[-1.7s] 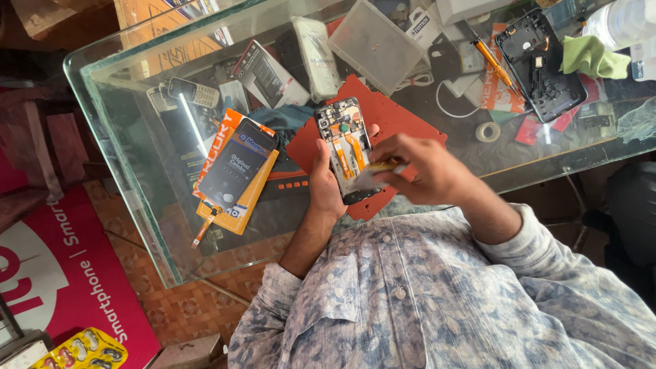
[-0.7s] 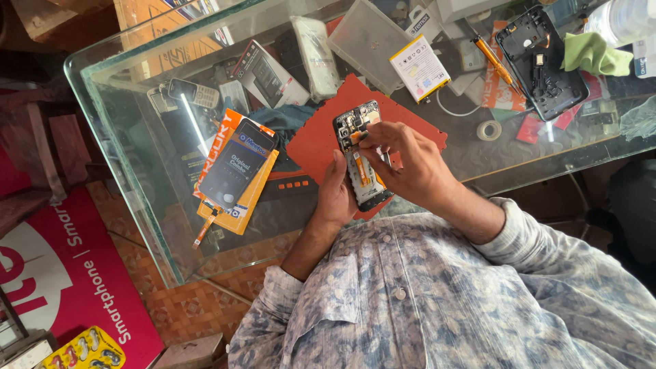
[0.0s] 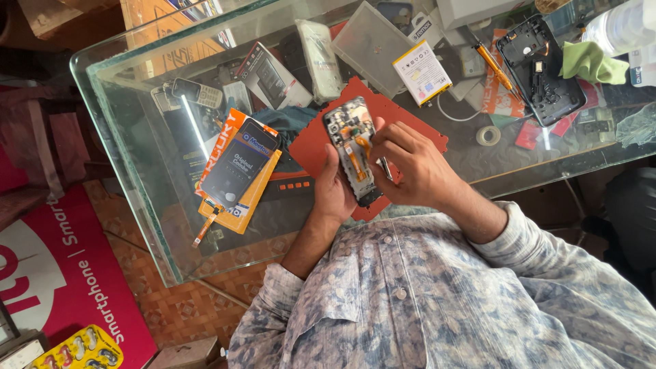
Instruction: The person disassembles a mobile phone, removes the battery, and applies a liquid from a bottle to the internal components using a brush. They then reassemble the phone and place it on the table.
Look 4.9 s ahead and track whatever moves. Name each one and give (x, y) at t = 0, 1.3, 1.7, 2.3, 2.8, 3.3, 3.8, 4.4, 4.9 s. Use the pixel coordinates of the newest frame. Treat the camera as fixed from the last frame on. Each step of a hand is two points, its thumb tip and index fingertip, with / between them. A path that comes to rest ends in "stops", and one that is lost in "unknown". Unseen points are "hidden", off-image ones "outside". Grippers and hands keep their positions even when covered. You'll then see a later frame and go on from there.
opened black smartphone: (354, 151) (343, 148) (344, 143) (303, 150) (282, 192) (316, 168) (331, 136) (337, 139) (331, 138)
small stained squeeze bottle with nozzle: hidden hidden hidden (472, 93) (383, 126) (419, 105) (432, 156) (428, 158) (431, 149)
left hand: (323, 146)/(358, 127) (325, 141)/(312, 121) (355, 131)/(325, 120) (314, 138)/(285, 130) (281, 166)/(259, 158) (321, 151)/(298, 143) (340, 133)/(325, 123) (347, 134)/(333, 123) (337, 133)/(324, 124)
right hand: (371, 174)/(370, 160) (384, 183)/(379, 162) (540, 50)/(581, 26) (475, 106)/(478, 82) (383, 145)/(387, 113) (411, 123)/(422, 90) (424, 167)/(440, 129) (419, 166)/(434, 133) (421, 158)/(439, 121)

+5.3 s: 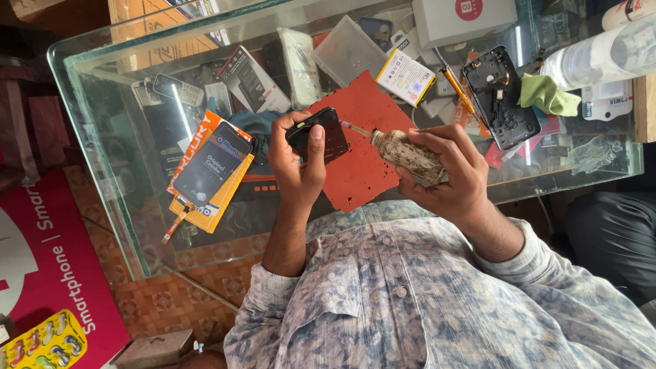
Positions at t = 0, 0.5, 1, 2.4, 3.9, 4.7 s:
small stained squeeze bottle with nozzle: (409, 156) (400, 171) (410, 164) (361, 177) (400, 171) (502, 10)
left hand: (319, 129)/(309, 119) (307, 122)/(300, 112) (297, 129)/(297, 113) (260, 158)/(314, 110) (252, 148)/(298, 106) (314, 127)/(310, 117)
right hand: (401, 164)/(416, 132) (395, 180)/(402, 153) (399, 177)/(417, 145) (361, 195)/(374, 159) (396, 183)/(403, 156) (496, 17)/outside

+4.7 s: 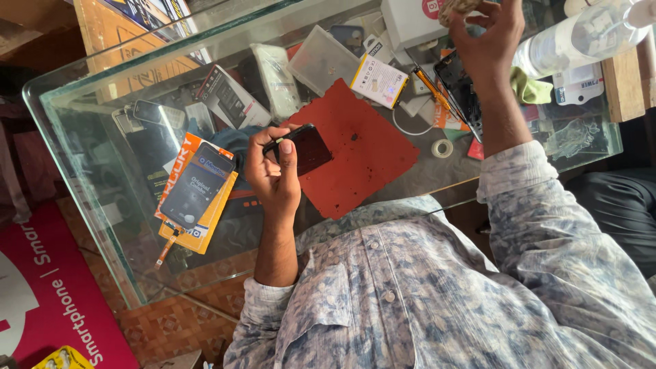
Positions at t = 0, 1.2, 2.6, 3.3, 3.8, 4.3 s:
opened black smartphone: (300, 149) (300, 140) (316, 151) (322, 154) stops
small stained squeeze bottle with nozzle: (458, 8) (448, 19) (448, 19) (448, 19) hidden hidden
thin metal pry tool: hidden (425, 102) (401, 190) (398, 161) (428, 121) (429, 175)
left hand: (289, 143)/(284, 133) (335, 136)/(287, 133) (347, 147)/(306, 142) (352, 144)/(311, 145) (353, 143)/(314, 144) (358, 150)/(314, 146)
right hand: (456, 14)/outside (421, 98)/(422, 99) (354, 154)/(370, 163) (363, 140)/(378, 149) (368, 134)/(388, 129) (366, 146)/(379, 152)

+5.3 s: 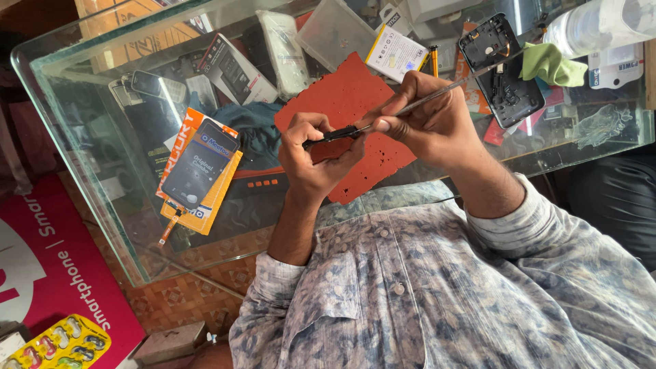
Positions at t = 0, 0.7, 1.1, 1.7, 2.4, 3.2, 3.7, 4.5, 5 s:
thin metal pry tool: (435, 95) (435, 96) (426, 88) (443, 147) (422, 182) (428, 138) (414, 126) (421, 134) (421, 133)
left hand: (364, 136)/(316, 130) (331, 138)/(317, 133) (322, 137)/(316, 132) (318, 130)/(312, 126) (319, 130)/(314, 129) (320, 136)/(315, 131) (327, 142)/(321, 140) (313, 144)/(310, 137) (321, 153)/(323, 134)
right hand: (381, 121)/(396, 115) (381, 119)/(391, 111) (374, 113)/(386, 110) (380, 130)/(394, 127) (366, 133)/(381, 143) (370, 128)/(388, 126) (375, 141)/(390, 135) (370, 144)/(383, 142) (367, 143)/(378, 139)

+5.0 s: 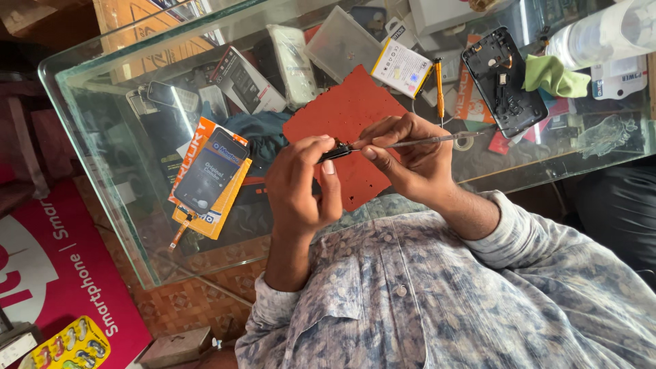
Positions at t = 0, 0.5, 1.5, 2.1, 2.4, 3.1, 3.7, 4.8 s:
opened black smartphone: (332, 153) (335, 146) (319, 144) (347, 158) (327, 133) (316, 143) (309, 154) (382, 65)
small stained squeeze bottle with nozzle: hidden hidden outside outside outside (486, 28) (408, 153) (379, 112)
thin metal pry tool: (422, 140) (420, 128) (406, 118) (359, 82) (334, 63) (326, 72) (332, 87) hidden
left hand: (325, 159)/(326, 141) (349, 142)/(339, 133) (335, 130)/(329, 127) (329, 111)/(319, 119) (315, 109)/(301, 109) (306, 123)/(294, 122) (303, 136)/(291, 134) (399, 24)/(357, 29)
right hand: (369, 150)/(381, 146) (370, 141)/(381, 139) (363, 136)/(354, 133) (341, 116)/(338, 98) (420, 62)/(447, 32) (481, 55)/(507, 11) (397, 168)/(413, 128) (463, 111)/(536, 73)

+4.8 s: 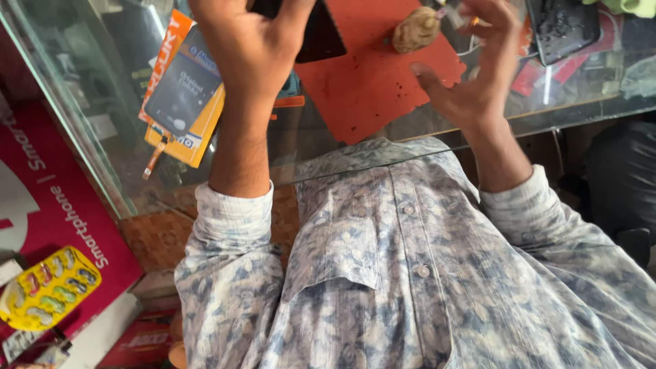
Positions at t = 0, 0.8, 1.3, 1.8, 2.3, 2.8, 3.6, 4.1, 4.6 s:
opened black smartphone: (313, 29) (247, 111) (240, 114) (236, 112) (246, 108) (244, 112) (247, 116) (236, 118) (240, 120)
small stained squeeze bottle with nozzle: (416, 31) (416, 31) (416, 31) (416, 31) (416, 31) (416, 31) (416, 31) (315, 109) (307, 106)
thin metal pry tool: hidden (235, 4) (205, 10) (203, 19) (220, 13) (217, 15) (236, 24) (236, 29) (242, 32)
folded white paper: hidden hidden (354, 291) outside hidden hidden hidden hidden hidden
left hand: outside (227, 76)/(214, 82) (213, 81)/(203, 87) (210, 82)/(201, 86) (223, 78)/(214, 83) (219, 82)/(211, 87) (228, 92)/(219, 95) (227, 94)/(220, 96) (231, 95)/(224, 100)
right hand: (416, 64)/(479, 4) (300, 348)/(278, 327) (374, 308)/(347, 289) outside outside outside (341, 113)/(343, 56) (316, 140)/(312, 87) (307, 141)/(301, 86)

